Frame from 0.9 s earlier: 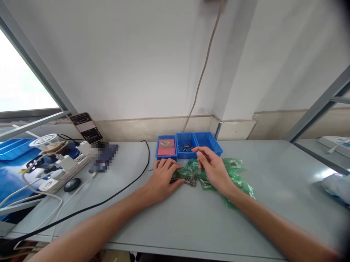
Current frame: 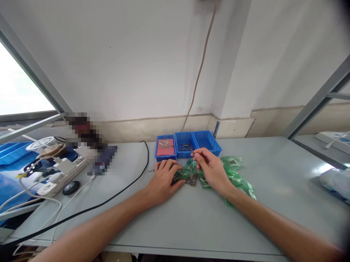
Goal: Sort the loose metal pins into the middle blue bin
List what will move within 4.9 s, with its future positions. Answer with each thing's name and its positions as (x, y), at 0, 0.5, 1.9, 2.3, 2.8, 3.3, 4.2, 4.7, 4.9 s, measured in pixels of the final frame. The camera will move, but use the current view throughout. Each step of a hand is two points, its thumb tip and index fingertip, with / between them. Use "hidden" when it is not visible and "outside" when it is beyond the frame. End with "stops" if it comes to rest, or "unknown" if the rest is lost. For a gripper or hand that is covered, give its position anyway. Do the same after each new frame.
single metal pin: (192, 151) (193, 155) (187, 158) (190, 156) (190, 157) (188, 161) (187, 157) (193, 153) (195, 154)
left hand: (183, 180)/(183, 171) (182, 179)/(182, 170) (182, 180)/(182, 170) (182, 180)/(182, 170) (182, 180)/(182, 170) (182, 180)/(182, 170) (182, 180)/(182, 170) (181, 175)/(183, 172) (180, 173)/(182, 172)
right hand: (195, 153)/(193, 155) (193, 156)/(193, 157) (190, 160)/(190, 163) (192, 156)/(194, 163) (193, 158)/(194, 163) (189, 162)/(193, 163) (191, 159)/(190, 159) (195, 150)/(201, 161) (196, 150)/(200, 159)

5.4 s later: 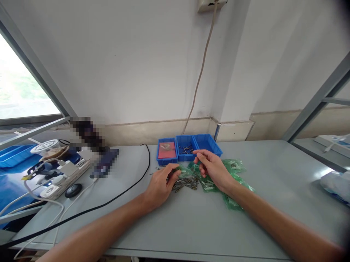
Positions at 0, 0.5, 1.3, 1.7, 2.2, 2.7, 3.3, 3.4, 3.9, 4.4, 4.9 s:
small green plastic bag: (183, 173) (182, 170) (183, 171) (183, 174) (183, 174) (184, 175) (185, 170) (185, 172) (188, 168) (186, 171) (187, 174)
left hand: (179, 172)/(179, 169) (177, 173)/(178, 159) (179, 172)/(177, 179) (179, 171)/(177, 180) (178, 171)/(179, 174) (180, 172)/(180, 175) (182, 167)/(179, 173) (182, 169)/(179, 175) (183, 174)/(182, 168) (185, 178)/(185, 164) (182, 175)/(186, 166)
right hand: (196, 153)/(195, 154) (187, 169)/(188, 169) (189, 169)/(186, 169) (189, 167)/(189, 175) (187, 170)/(188, 174) (189, 170)/(190, 175) (189, 165)/(191, 170) (189, 167)/(192, 173) (195, 167)/(199, 175) (191, 173)/(198, 179) (192, 171)/(198, 177)

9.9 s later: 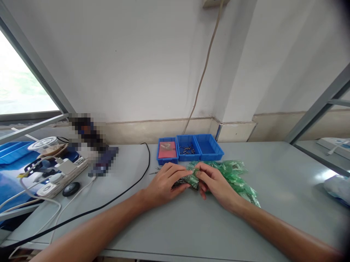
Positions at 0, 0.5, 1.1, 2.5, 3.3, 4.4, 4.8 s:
small green plastic bag: (192, 178) (193, 178) (193, 178) (193, 178) (189, 171) (190, 179) (190, 180)
left hand: (188, 185)/(192, 174) (186, 182)/(191, 173) (188, 184)/(191, 176) (188, 184)/(192, 177) (181, 174)/(184, 172) (186, 181)/(183, 184) (187, 181)/(183, 183)
right hand: (194, 171)/(196, 177) (194, 173)/(196, 177) (194, 173)/(197, 179) (194, 170)/(197, 177) (197, 165)/(195, 173) (191, 179)/(195, 181) (195, 180)/(197, 184)

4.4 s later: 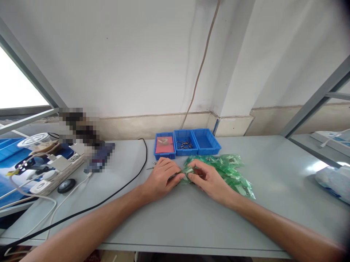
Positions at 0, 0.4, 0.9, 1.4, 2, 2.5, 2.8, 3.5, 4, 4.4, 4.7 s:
left hand: (183, 175)/(180, 178) (183, 175)/(180, 177) (183, 174)/(181, 176) (182, 173)/(181, 175) (183, 174)/(181, 175) (183, 174)/(180, 175) (182, 173)/(183, 166) (184, 175)/(184, 165) (180, 170)/(181, 169) (188, 185)/(186, 165) (178, 169)/(178, 173)
right hand: (188, 174)/(191, 175) (192, 174)/(194, 178) (192, 175)/(193, 179) (193, 175)/(193, 177) (190, 175)/(192, 176) (191, 174)/(194, 177) (193, 168)/(193, 172) (192, 165)/(192, 158) (191, 167)/(190, 171) (195, 163)/(196, 163) (189, 172)/(186, 168)

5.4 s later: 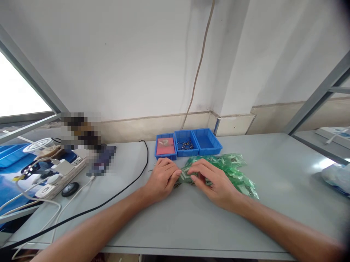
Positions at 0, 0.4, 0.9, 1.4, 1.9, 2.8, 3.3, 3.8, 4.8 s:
small green plastic bag: (185, 175) (210, 137) (205, 146) stops
pile of metal pins: (182, 181) (182, 181) (180, 179) (178, 178) (180, 178) (183, 179) (183, 175) (181, 174) (177, 173)
left hand: (179, 171)/(179, 179) (185, 177)/(181, 169) (173, 193)/(167, 166) (178, 189)/(167, 165) (186, 198)/(171, 167) (191, 189)/(180, 165) (190, 185)/(188, 168) (187, 183)/(187, 170) (183, 179)/(184, 173)
right hand: (194, 177)/(189, 177) (213, 147)/(212, 137) (197, 166)/(195, 160) (191, 178)/(188, 174) (199, 182)/(194, 172) (193, 172)/(189, 171) (193, 173)/(188, 173) (191, 174)/(188, 176) (190, 174)/(188, 179)

